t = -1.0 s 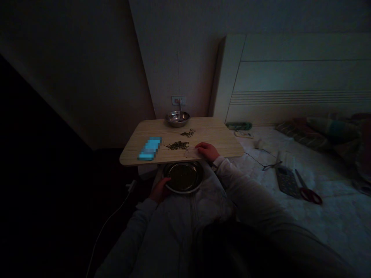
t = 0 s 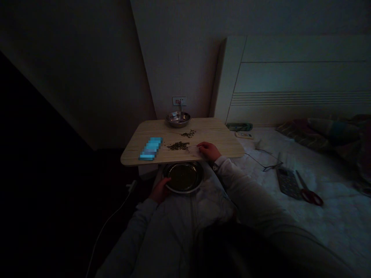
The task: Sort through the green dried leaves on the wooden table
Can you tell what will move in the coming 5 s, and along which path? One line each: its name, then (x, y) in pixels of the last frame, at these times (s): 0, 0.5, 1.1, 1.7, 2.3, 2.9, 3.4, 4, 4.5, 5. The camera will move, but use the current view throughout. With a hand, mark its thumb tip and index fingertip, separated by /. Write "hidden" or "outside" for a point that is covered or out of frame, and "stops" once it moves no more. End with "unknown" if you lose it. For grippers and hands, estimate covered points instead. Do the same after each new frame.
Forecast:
clear plastic scraper: (193, 150) (189, 137) (193, 136) (189, 142) (188, 145) (186, 146) (185, 146) (184, 146) (186, 146) (182, 150)
right hand: (199, 149)/(196, 147) (194, 138)/(191, 137) (196, 142)/(195, 136) (195, 143)/(192, 140) (194, 145)/(191, 142) (193, 146)/(189, 144) (192, 147)/(188, 145) (191, 149)/(188, 146) (193, 147)/(191, 147) (187, 152)/(187, 151)

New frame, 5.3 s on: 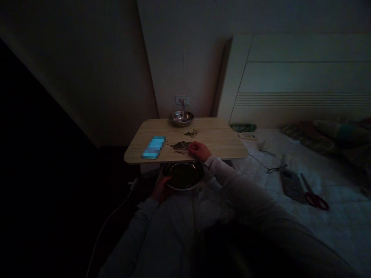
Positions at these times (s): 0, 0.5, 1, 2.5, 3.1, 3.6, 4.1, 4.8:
clear plastic scraper: (183, 148) (185, 139) (182, 145) (188, 150) (183, 149) (179, 149) (179, 149) (182, 147)
right hand: (187, 151)/(188, 150) (190, 142)/(188, 140) (187, 145)/(186, 144) (194, 151)/(194, 149) (189, 152)/(189, 149) (186, 152)/(185, 150) (185, 152)/(183, 149) (187, 149)/(186, 146)

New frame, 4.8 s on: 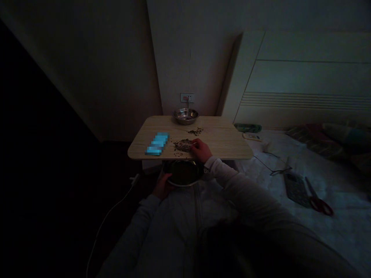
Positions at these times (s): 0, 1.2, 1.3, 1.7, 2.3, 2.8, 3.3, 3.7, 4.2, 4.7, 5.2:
clear plastic scraper: (185, 145) (183, 145) (184, 145) (187, 144) (180, 145) (180, 146) (179, 149) (178, 148) (179, 151) (181, 152) (194, 153)
right hand: (190, 147)/(189, 144) (189, 149)/(188, 146) (189, 148)/(189, 146) (192, 146)/(192, 144) (185, 146)/(184, 143) (185, 147)/(184, 145) (184, 149)/(182, 148) (184, 148)/(182, 147) (186, 150)/(183, 149) (188, 151)/(186, 150) (200, 151)/(200, 150)

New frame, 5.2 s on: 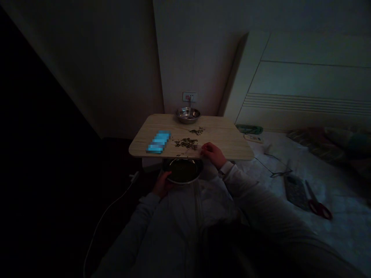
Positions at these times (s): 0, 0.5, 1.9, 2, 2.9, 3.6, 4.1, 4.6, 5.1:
clear plastic scraper: (195, 152) (194, 153) (191, 145) (191, 145) (187, 143) (186, 144) (185, 144) (182, 150) (202, 143)
right hand: (201, 151)/(201, 149) (200, 154)/(200, 152) (195, 147)/(195, 145) (194, 148)/(193, 146) (191, 148)/(191, 145) (191, 148)/(190, 145) (189, 149)/(188, 146) (188, 152)/(186, 149) (205, 144)/(207, 143)

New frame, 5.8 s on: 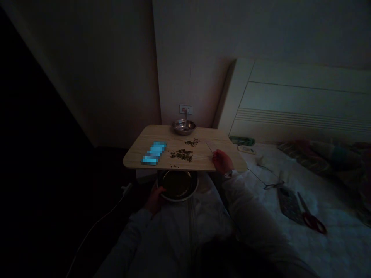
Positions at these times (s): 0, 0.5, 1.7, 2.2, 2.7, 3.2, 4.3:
clear plastic scraper: (211, 148) (211, 148) (209, 148) (180, 152) stops
right hand: (215, 150)/(218, 152) (214, 151)/(218, 152) (211, 152)/(215, 151) (185, 154)/(186, 153) (183, 157)/(183, 156) stops

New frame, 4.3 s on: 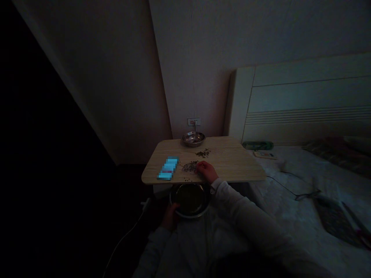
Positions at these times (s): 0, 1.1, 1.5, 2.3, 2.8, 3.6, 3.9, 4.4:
clear plastic scraper: (191, 167) (189, 169) (188, 169) (191, 169) (189, 171) (186, 173) (187, 176) (186, 176)
right hand: (197, 169)/(196, 167) (193, 173)/(192, 171) (194, 172)/(193, 170) (196, 171)/(195, 169) (194, 174)/(192, 173) stops

